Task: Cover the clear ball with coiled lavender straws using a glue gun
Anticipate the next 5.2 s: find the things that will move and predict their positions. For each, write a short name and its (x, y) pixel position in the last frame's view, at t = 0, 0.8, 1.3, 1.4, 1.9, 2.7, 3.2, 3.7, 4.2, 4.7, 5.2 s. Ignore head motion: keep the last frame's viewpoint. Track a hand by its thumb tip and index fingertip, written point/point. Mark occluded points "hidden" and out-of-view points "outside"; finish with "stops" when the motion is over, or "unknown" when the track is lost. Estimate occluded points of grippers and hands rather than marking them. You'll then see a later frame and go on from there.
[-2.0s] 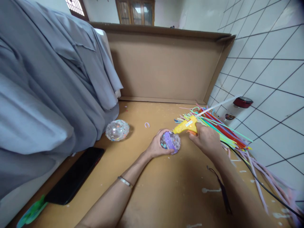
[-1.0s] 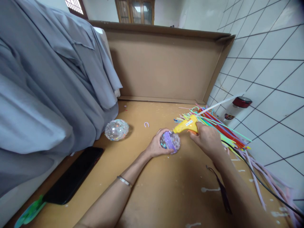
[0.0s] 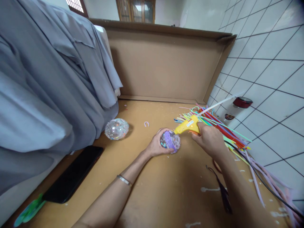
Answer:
yellow glue gun: (189, 125) (189, 126) (189, 125) (189, 125) (190, 126) (189, 124) (189, 125) (190, 125) (193, 125) (191, 136) (200, 140)
right hand: (192, 131)/(196, 131) (192, 132)/(196, 131) (192, 131)/(196, 131) (192, 131)/(196, 131) (192, 131)/(196, 131) (191, 131)/(196, 131) (191, 131)/(196, 131) (192, 131)/(196, 131) (193, 131)/(197, 133) (191, 138)/(196, 140) (178, 134)/(176, 136)

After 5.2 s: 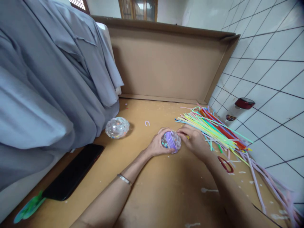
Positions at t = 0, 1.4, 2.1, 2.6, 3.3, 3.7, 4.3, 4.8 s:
clear ball with lavender coils: (171, 142) (171, 142) (171, 143) (171, 143) (171, 143) (172, 142) (166, 135) (166, 137)
yellow glue gun: (189, 137) (189, 137) (189, 137) (189, 137) (189, 137) (189, 137) (193, 140) (197, 124)
left hand: (174, 151)/(172, 132) (173, 151)/(173, 133) (175, 152)/(174, 134) (175, 153)/(175, 133) (175, 152)/(175, 134) (177, 153)/(175, 133) (170, 140)/(164, 127) (170, 141)/(165, 128)
right hand: (179, 133)/(177, 136) (176, 134)/(174, 136) (174, 136)/(174, 137) (175, 136)/(174, 139) (174, 135)/(173, 138) (175, 135)/(174, 138) (190, 142)/(198, 144) (197, 129)/(204, 128)

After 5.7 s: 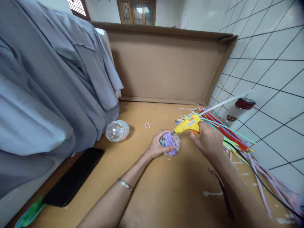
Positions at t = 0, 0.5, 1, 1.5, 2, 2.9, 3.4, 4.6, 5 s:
yellow glue gun: (190, 124) (189, 125) (188, 125) (189, 125) (189, 125) (192, 125) (192, 125) (203, 144) (203, 144)
right hand: (194, 131)/(198, 129) (193, 132)/(196, 130) (193, 132)/(195, 130) (193, 132)/(195, 130) (194, 133)/(195, 130) (195, 132)/(198, 130) (195, 131)/(198, 131) (178, 136)/(172, 136) (179, 138)/(172, 138)

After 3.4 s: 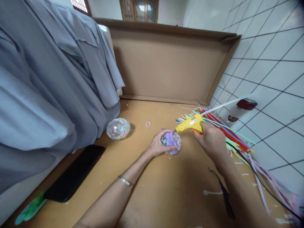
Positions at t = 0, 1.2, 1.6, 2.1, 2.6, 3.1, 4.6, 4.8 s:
yellow glue gun: (193, 124) (204, 145) stops
right hand: (196, 130)/(199, 130) (180, 135)/(173, 135) (180, 137)/(173, 137) stops

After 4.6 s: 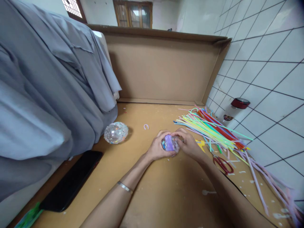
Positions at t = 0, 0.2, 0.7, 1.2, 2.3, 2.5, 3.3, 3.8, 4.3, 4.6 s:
long lavender straw: hidden hidden hidden hidden hidden hidden hidden hidden (255, 89) (235, 138)
right hand: (176, 139)/(171, 137) (176, 139)/(171, 137) (178, 135)/(177, 136) (179, 136)/(177, 140) (216, 124)/(216, 124) (213, 124)/(213, 124) (223, 118)/(225, 117) unknown

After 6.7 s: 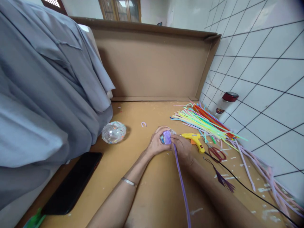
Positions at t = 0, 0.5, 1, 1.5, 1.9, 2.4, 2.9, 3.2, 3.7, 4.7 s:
long lavender straw: (181, 180) (182, 179) (185, 179) (199, 179) (198, 178) (199, 179) (198, 178) (196, 178) (197, 178) (185, 176)

